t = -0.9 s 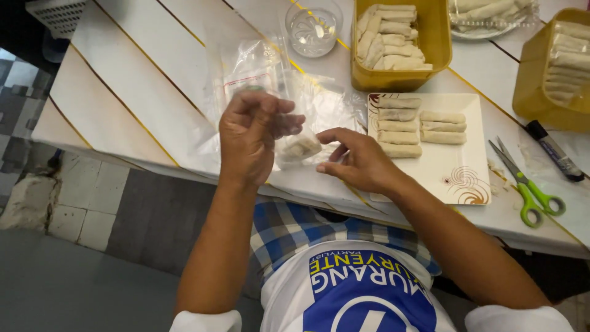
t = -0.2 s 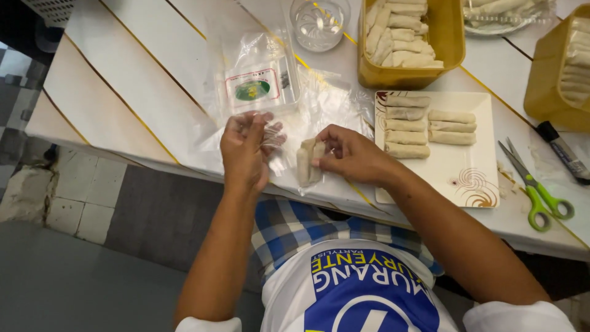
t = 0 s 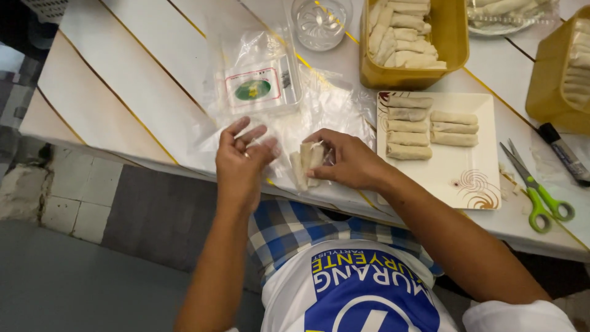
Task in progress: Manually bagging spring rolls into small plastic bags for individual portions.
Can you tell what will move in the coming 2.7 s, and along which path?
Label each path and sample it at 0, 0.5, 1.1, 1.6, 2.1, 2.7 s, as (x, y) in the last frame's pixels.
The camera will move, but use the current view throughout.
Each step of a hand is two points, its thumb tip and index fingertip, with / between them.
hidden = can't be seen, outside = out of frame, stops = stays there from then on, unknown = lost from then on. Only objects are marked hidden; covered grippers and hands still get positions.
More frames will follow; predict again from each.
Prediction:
small clear plastic bag with spring rolls: (308, 166) (304, 169) (297, 174) (291, 180) (278, 180) (273, 181)
left hand: (271, 143)/(244, 121) (304, 195)/(265, 162) (276, 181)/(271, 179) (283, 195)/(260, 188) (258, 189)/(243, 188) (254, 188)/(253, 192)
right hand: (309, 175)/(308, 145) (322, 178)/(308, 143) (323, 191)/(313, 167) (361, 129)/(367, 113) (340, 122)/(345, 100) (357, 167)/(357, 139)

